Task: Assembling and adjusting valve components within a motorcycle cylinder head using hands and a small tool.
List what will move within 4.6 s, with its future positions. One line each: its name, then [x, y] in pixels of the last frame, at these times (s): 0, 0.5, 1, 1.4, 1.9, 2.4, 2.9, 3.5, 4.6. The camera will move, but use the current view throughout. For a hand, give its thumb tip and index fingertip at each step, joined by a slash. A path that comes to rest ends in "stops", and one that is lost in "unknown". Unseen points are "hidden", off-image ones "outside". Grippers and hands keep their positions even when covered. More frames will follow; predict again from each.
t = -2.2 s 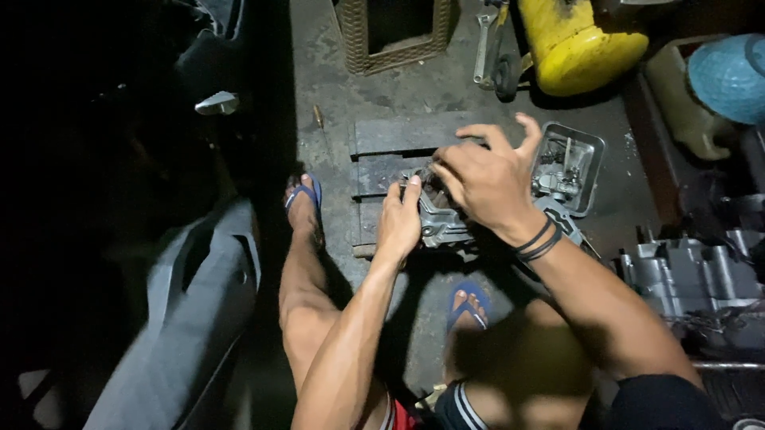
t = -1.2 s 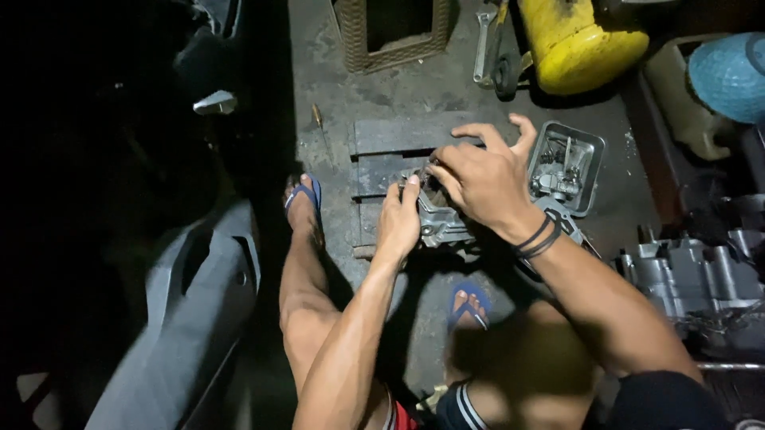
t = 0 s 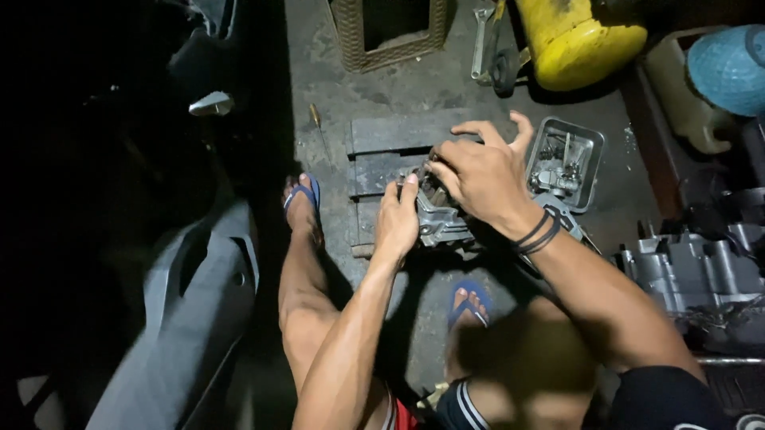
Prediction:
small silver offset wrench: hidden hidden hidden hidden hidden hidden [548, 104] [543, 133] [498, 147]
left hand: [413, 177]/[399, 185] [412, 179]/[403, 187] [412, 177]/[405, 185] [410, 180]/[407, 189] [415, 177]/[397, 186] [410, 183]/[398, 189] [409, 182]/[400, 185] [392, 181]/[392, 186] [403, 188]/[379, 179]
right hand: [430, 158]/[439, 153] [430, 162]/[439, 157] [431, 157]/[438, 156] [433, 158]/[444, 154] [431, 155]/[445, 158] [431, 155]/[445, 158] [560, 102]/[578, 93] [561, 134]/[568, 128] [511, 153]/[517, 144]

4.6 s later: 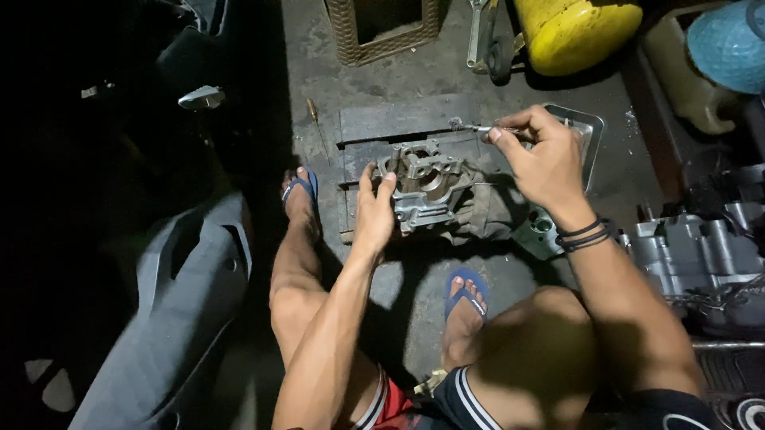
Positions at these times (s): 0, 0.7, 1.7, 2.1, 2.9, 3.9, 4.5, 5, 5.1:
aluminium motorcycle cylinder head: [422, 184] [415, 194] [418, 194] [423, 178] [405, 165] [399, 171] stops
small silver offset wrench: [484, 128] [482, 145] [476, 136] [499, 130] [470, 147] [414, 148] hidden hidden hidden
left hand: [393, 171]/[372, 165] [383, 199]/[371, 178] [384, 189]/[376, 170] [395, 186]/[391, 151] [378, 171]/[356, 145] [380, 167]/[357, 153] stops
right hand: [497, 134]/[503, 125] [491, 156]/[497, 144] [486, 140]/[484, 129] [517, 132]/[516, 124] [485, 152]/[486, 135] [431, 141]/[428, 146] [430, 136]/[435, 145] [424, 139]/[439, 142] [424, 149]/[433, 149]

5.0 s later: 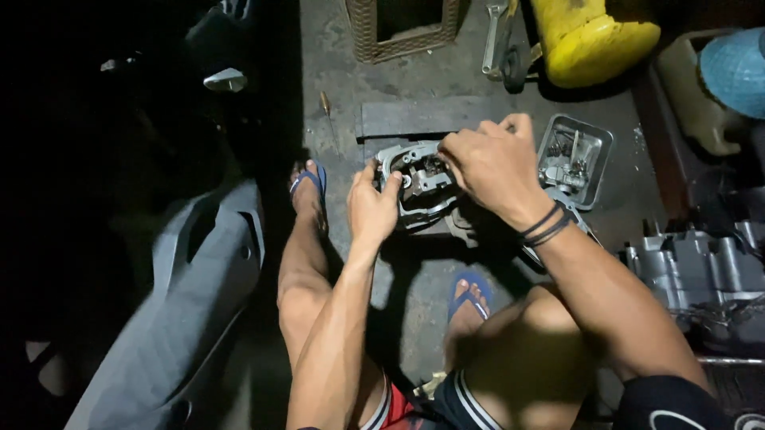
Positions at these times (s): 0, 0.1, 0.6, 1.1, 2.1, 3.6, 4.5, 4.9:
small silver offset wrench: hidden hidden [442, 155] [463, 152] [424, 166] [415, 172] [448, 212] [441, 209]
left hand: [398, 177]/[376, 165] [399, 174]/[375, 164] [389, 171]/[380, 162] [397, 172]/[383, 163] [393, 177]/[382, 165] [391, 199]/[380, 169] [423, 229]/[387, 150] [422, 225]/[387, 168]
right hand: [442, 150]/[456, 154] [441, 160]/[450, 160] [454, 149]/[460, 147] [480, 150]/[477, 144] [444, 164]/[438, 159] [427, 172]/[426, 166] [453, 220]/[461, 219] [446, 222]/[453, 217]

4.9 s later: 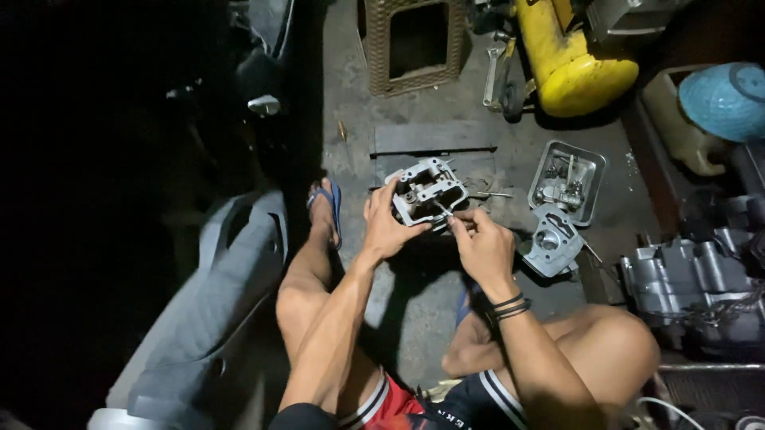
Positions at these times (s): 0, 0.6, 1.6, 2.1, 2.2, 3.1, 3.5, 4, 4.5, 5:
aluminium motorcycle cylinder head: [428, 193] [418, 208] [396, 176] [402, 188] [402, 188] [397, 183] [395, 180] [394, 178] stops
small silver offset wrench: [447, 211] [485, 212] [372, 66] [399, 109] [409, 97] [423, 90] [415, 94] [410, 88] [459, 84] [440, 131]
black T-handle tool with thin shaft: [483, 195] [483, 195] [483, 195] [483, 195] [483, 195] [483, 195] [483, 195] [483, 195] [483, 195] [439, 181]
left hand: [430, 230]/[399, 177] [425, 231]/[380, 187] [400, 200]/[373, 155] [408, 205]/[379, 163] [407, 206]/[379, 164] [402, 198]/[374, 161] [398, 193]/[370, 160] [399, 189]/[369, 160] [400, 186]/[368, 162] [395, 184]/[369, 159]
right hand: [452, 224]/[459, 220] [493, 230]/[497, 230] [425, 176]/[426, 176] [417, 188]/[419, 186] [423, 184]/[425, 183] [422, 174]/[427, 179] [418, 175]/[429, 181] [414, 170]/[423, 176] [486, 154]/[494, 148] [440, 186]/[450, 178]

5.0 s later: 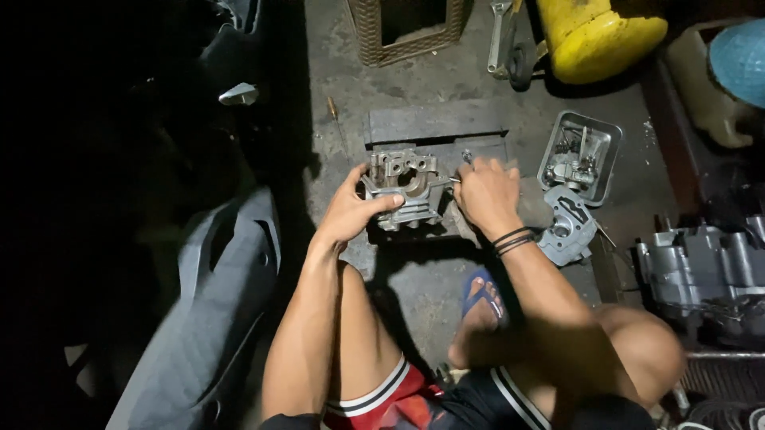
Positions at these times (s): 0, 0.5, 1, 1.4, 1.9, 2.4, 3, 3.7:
black T-handle tool with thin shaft: [454, 180] [454, 179] [542, 111] [464, 192] [464, 194] [459, 204] [462, 208] [466, 209]
right hand: [457, 187]/[467, 177] [475, 162]/[479, 177] [513, 137]/[512, 141] [440, 182]/[447, 189] [440, 179]/[441, 183] [427, 184]/[432, 188] [430, 188]/[433, 190] [432, 192]/[435, 196]

